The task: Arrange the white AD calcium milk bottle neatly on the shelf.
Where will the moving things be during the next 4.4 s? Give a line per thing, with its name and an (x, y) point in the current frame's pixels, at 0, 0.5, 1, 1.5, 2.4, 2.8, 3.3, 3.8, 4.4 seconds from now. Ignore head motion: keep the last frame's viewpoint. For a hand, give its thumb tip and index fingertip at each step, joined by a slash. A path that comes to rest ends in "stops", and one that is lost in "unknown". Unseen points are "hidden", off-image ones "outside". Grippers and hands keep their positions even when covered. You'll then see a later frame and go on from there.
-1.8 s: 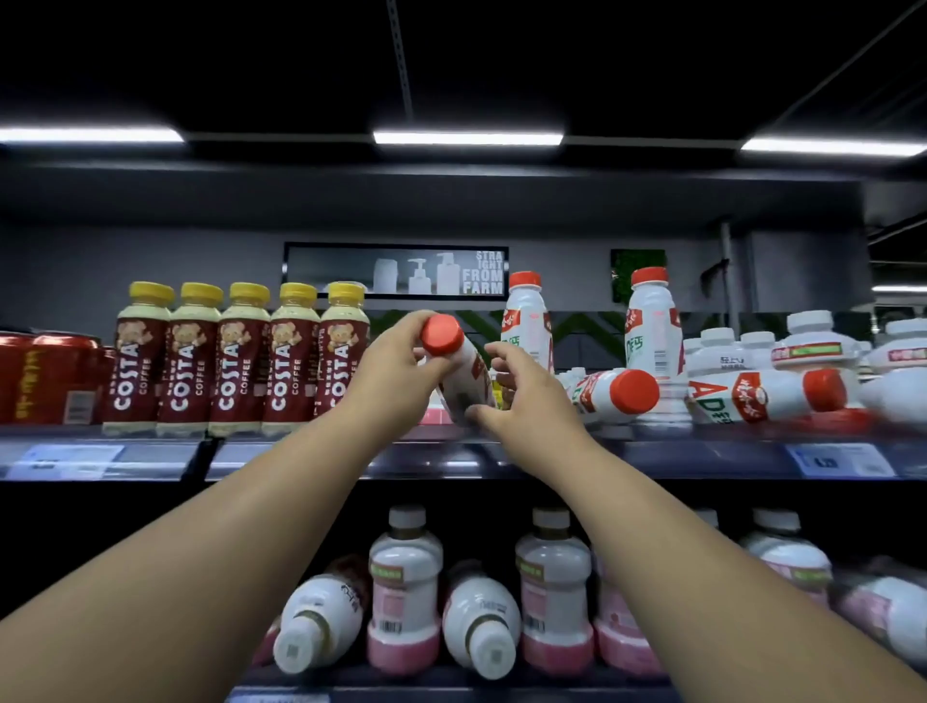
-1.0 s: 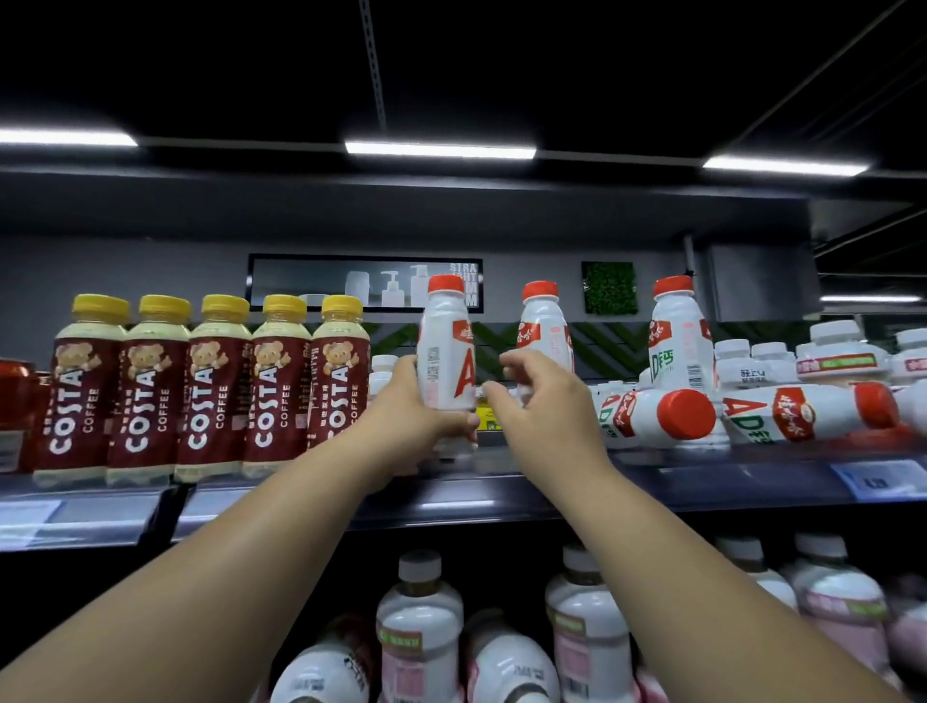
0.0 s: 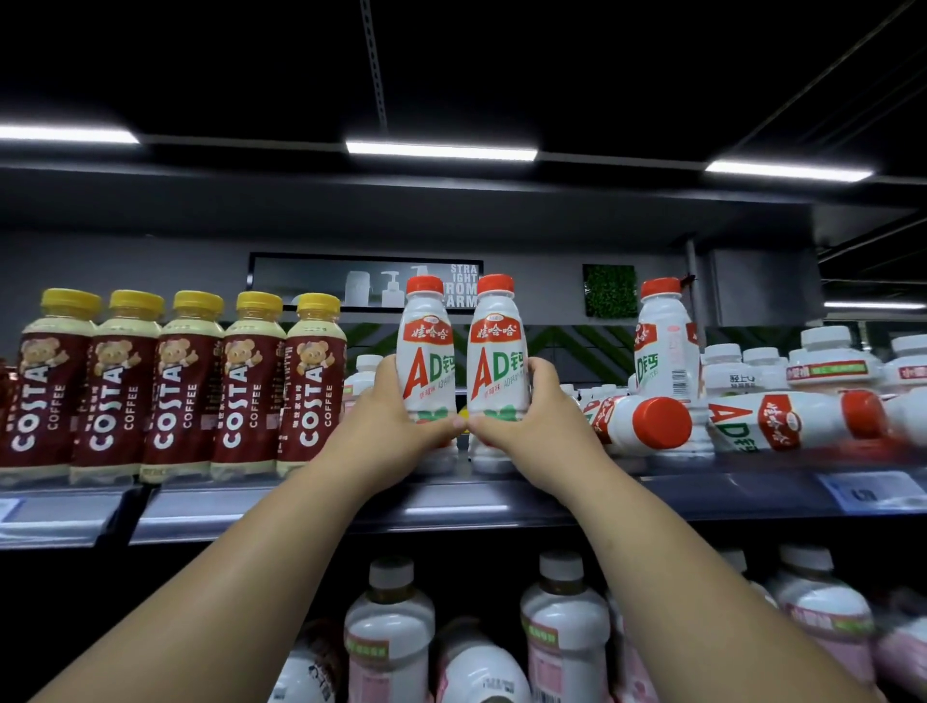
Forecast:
white AD calcium milk bottle with red cap: (632, 425) (632, 425) (632, 425) (632, 425) (631, 402) (582, 360) (550, 370) (551, 370) (557, 366)
left hand: (468, 421)/(423, 371) (456, 416)/(417, 355) (463, 417)/(408, 345) (464, 424)/(413, 329) (593, 457)/(568, 366) (548, 422)/(516, 334) (520, 421)/(490, 344) (513, 422)/(496, 348) (598, 414)/(578, 342)
right hand: (462, 419)/(510, 364) (462, 425)/(504, 360) (463, 419)/(498, 364) (529, 422)/(550, 353) (606, 414)/(639, 368) (581, 321)/(590, 296) (530, 413)/(557, 377) (535, 416)/(557, 376) (654, 401)/(697, 340)

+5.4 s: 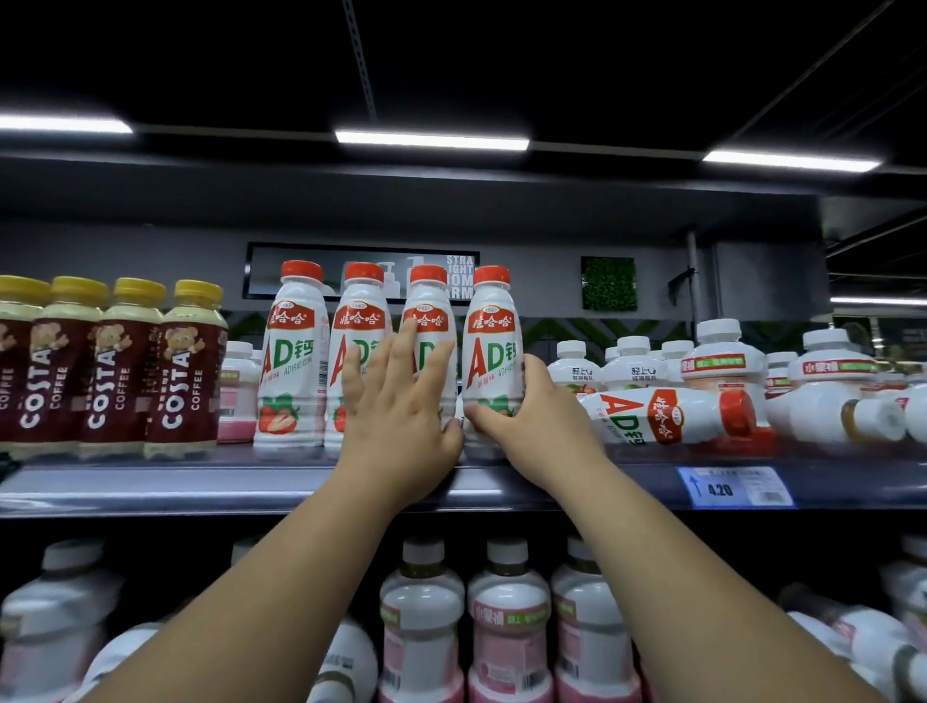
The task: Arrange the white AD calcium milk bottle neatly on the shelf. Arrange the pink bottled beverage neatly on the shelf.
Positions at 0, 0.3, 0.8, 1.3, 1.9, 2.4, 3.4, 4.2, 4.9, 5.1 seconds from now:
white AD calcium milk bottle with red cap: (669, 416) (669, 416) (669, 416) (669, 416) (604, 360) (561, 356) (551, 360) stops
left hand: (462, 411)/(445, 330) (457, 418)/(459, 350) (492, 436)/(486, 371) (659, 450)/(637, 373) (540, 411)/(525, 332) (524, 407)/(505, 333) (527, 410)/(506, 334) (438, 425)/(417, 350) (368, 640)/(355, 543) outside/(291, 620)
right hand: (460, 406)/(506, 376) (472, 402)/(507, 372) (496, 425)/(527, 364) (715, 433)/(738, 377) (639, 290)/(647, 255) (546, 379)/(579, 323) (533, 405)/(570, 344) (464, 438)/(485, 365) (437, 621)/(440, 545) (396, 702)/(404, 615)

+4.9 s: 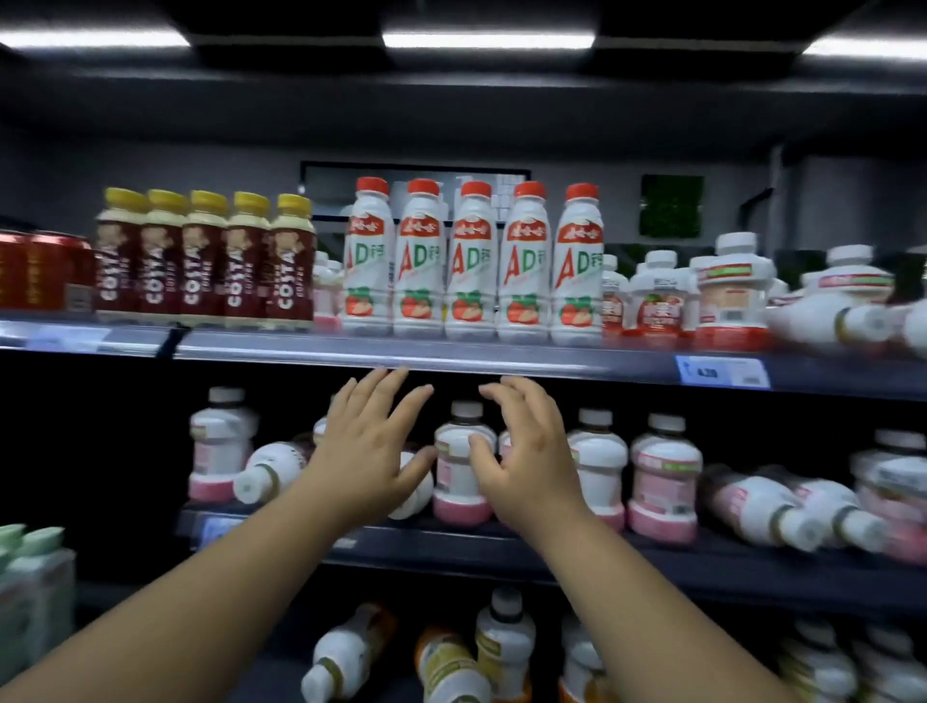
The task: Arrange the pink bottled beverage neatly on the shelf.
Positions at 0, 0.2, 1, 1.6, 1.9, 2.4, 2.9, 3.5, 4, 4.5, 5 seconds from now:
pink and white drink bottle: (278, 468) (278, 468) (278, 468) (265, 467) (244, 451) (266, 447) (278, 449) (299, 449) (287, 450) stops
left hand: (431, 448)/(421, 395) (396, 489)/(378, 441) (219, 471)/(211, 413) (237, 476)/(209, 412) (225, 478)/(213, 415) (208, 479)/(218, 431) (232, 486)/(232, 449) (231, 486)/(233, 454) (231, 494)/(238, 454) (222, 488)/(221, 451) (222, 494)/(223, 465)
right hand: (478, 435)/(481, 395) (450, 480)/(455, 437) (225, 503)/(245, 461) (252, 503)/(262, 463) (220, 468)/(245, 432) (227, 465)/(301, 413) (224, 478)/(316, 418) (251, 479)/(333, 439) (250, 477)/(312, 444) (224, 474)/(313, 438) (247, 472)/(319, 443)

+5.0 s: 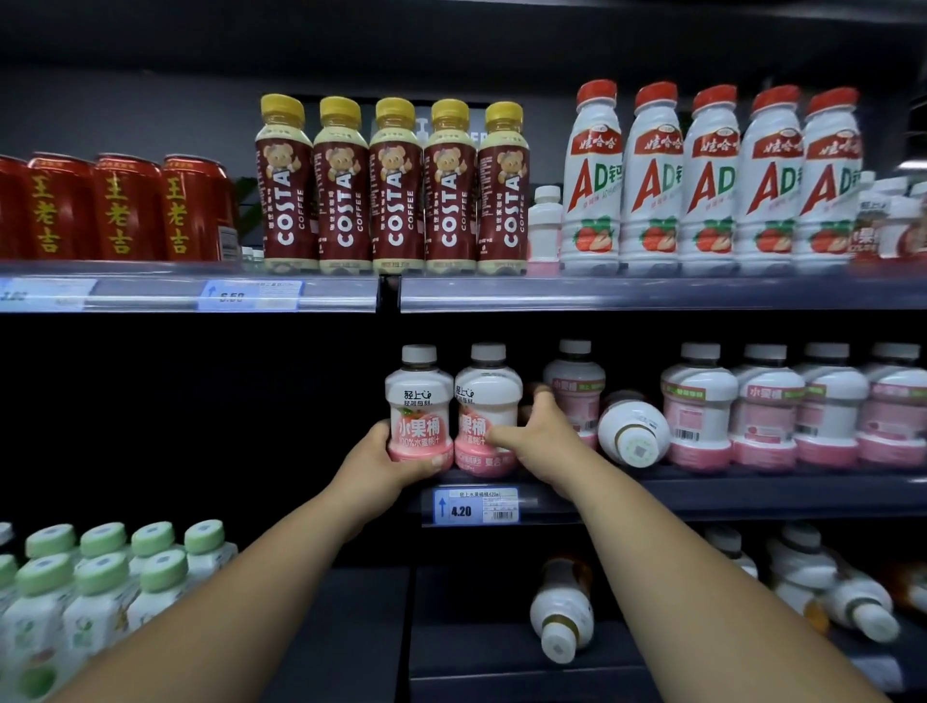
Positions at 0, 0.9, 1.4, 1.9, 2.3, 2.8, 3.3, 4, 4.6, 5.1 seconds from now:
pink and white drink bottle: (574, 396) (574, 396) (574, 396) (574, 396) (574, 396) (574, 396) (574, 396) (565, 398) (557, 408) (568, 408)
pink and white drink bottle: (632, 429) (645, 429) (652, 429) (658, 404) (640, 407) (640, 407) (667, 406) stops
left hand: (447, 464)/(420, 432) (555, 433)/(509, 361) (665, 470)/(651, 409) (663, 372)/(647, 330) (656, 416)/(620, 365) (661, 433)/(611, 408) (689, 443)/(634, 397) (532, 425)/(507, 364) (477, 431)/(385, 369) (483, 454)/(423, 414)
right hand: (473, 436)/(516, 399) (575, 411)/(595, 356) (718, 437)/(734, 400) (679, 431)/(695, 389) (675, 432)/(701, 397) (720, 435)/(742, 403) (721, 428)/(742, 394) (548, 412)/(595, 354) (539, 439)/(591, 376) (544, 450)/(598, 376)

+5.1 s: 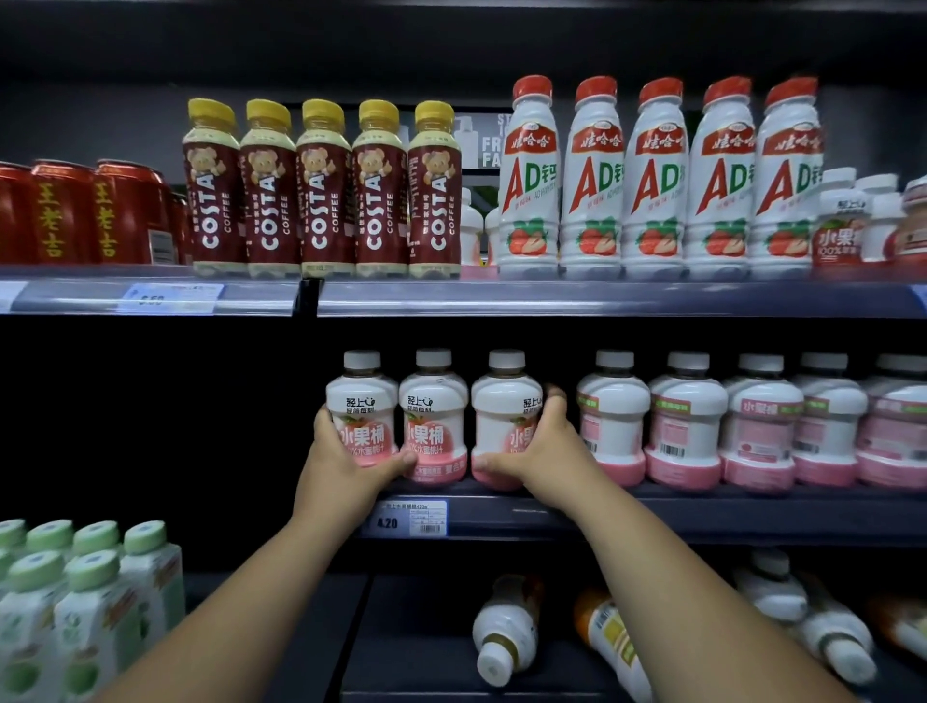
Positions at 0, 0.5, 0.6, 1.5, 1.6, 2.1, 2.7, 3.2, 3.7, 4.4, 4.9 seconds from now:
pink and white drink bottle: (613, 419) (613, 419) (613, 419) (615, 417) (609, 416) (591, 416) (591, 415) (594, 418) (600, 416) (586, 418) (586, 418)
pink and white drink bottle: (685, 422) (685, 422) (685, 422) (690, 418) (687, 417) (662, 418) (669, 418) stops
pink and white drink bottle: (759, 423) (759, 423) (759, 423) (759, 423) (759, 423) (759, 423) (759, 423) (759, 423) (759, 423) (759, 423) (788, 422)
left hand: (414, 463)/(357, 420) (429, 461)/(349, 417) (427, 463)/(344, 413) (651, 443)/(571, 383) (642, 440)/(562, 395) (614, 442)/(565, 418) (628, 452)/(566, 418) (633, 454)/(569, 420) (639, 456)/(552, 401) (640, 468)/(607, 421) (813, 459)/(753, 397)
right hand: (474, 460)/(544, 384) (473, 466)/(535, 396) (471, 466)/(537, 395) (676, 457)/(722, 392) (665, 461)/(718, 392) (647, 450)/(718, 387) (638, 460)/(719, 385) (640, 461)/(706, 387) (649, 468)/(708, 388) (675, 465)/(706, 390) (835, 469)/(851, 413)

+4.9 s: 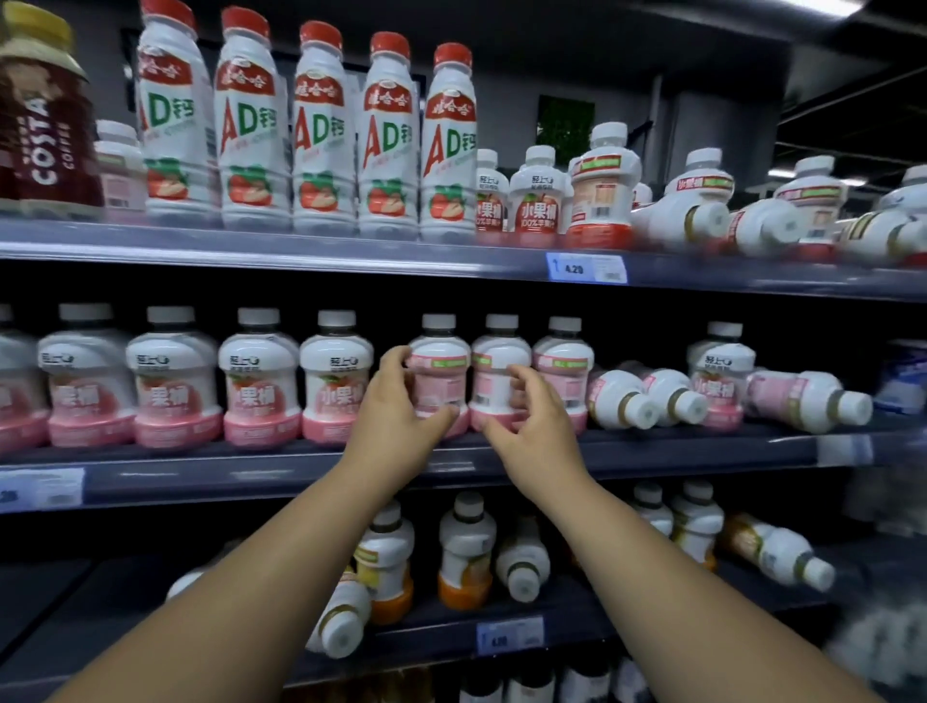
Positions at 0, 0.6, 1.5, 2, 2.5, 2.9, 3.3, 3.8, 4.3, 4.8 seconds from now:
pink and white drink bottle: (437, 375) (420, 374) (404, 376) (401, 374) (412, 368) stops
pink and white drink bottle: (500, 374) (500, 374) (500, 374) (500, 374) (500, 374) (498, 372) (479, 375) stops
pink and white drink bottle: (563, 374) (563, 374) (563, 374) (563, 374) (563, 374) (563, 374) (563, 374) (563, 374) (563, 374) (541, 375)
left hand: (455, 408)/(417, 354) (403, 406)/(381, 351) (351, 412)/(322, 347) (350, 413)/(319, 347) (384, 412)/(358, 345) (474, 405)/(459, 343) (421, 400)/(407, 347) (406, 413)/(401, 343) (459, 402)/(445, 336) (495, 409)/(480, 351)
right hand: (479, 417)/(502, 367) (412, 417)/(446, 356) (375, 401)/(442, 370) (367, 408)/(427, 381) (403, 413)/(446, 359) (479, 410)/(534, 345) (469, 407)/(517, 354) (457, 397)/(509, 351) (498, 395)/(516, 364) (527, 404)/(580, 343)

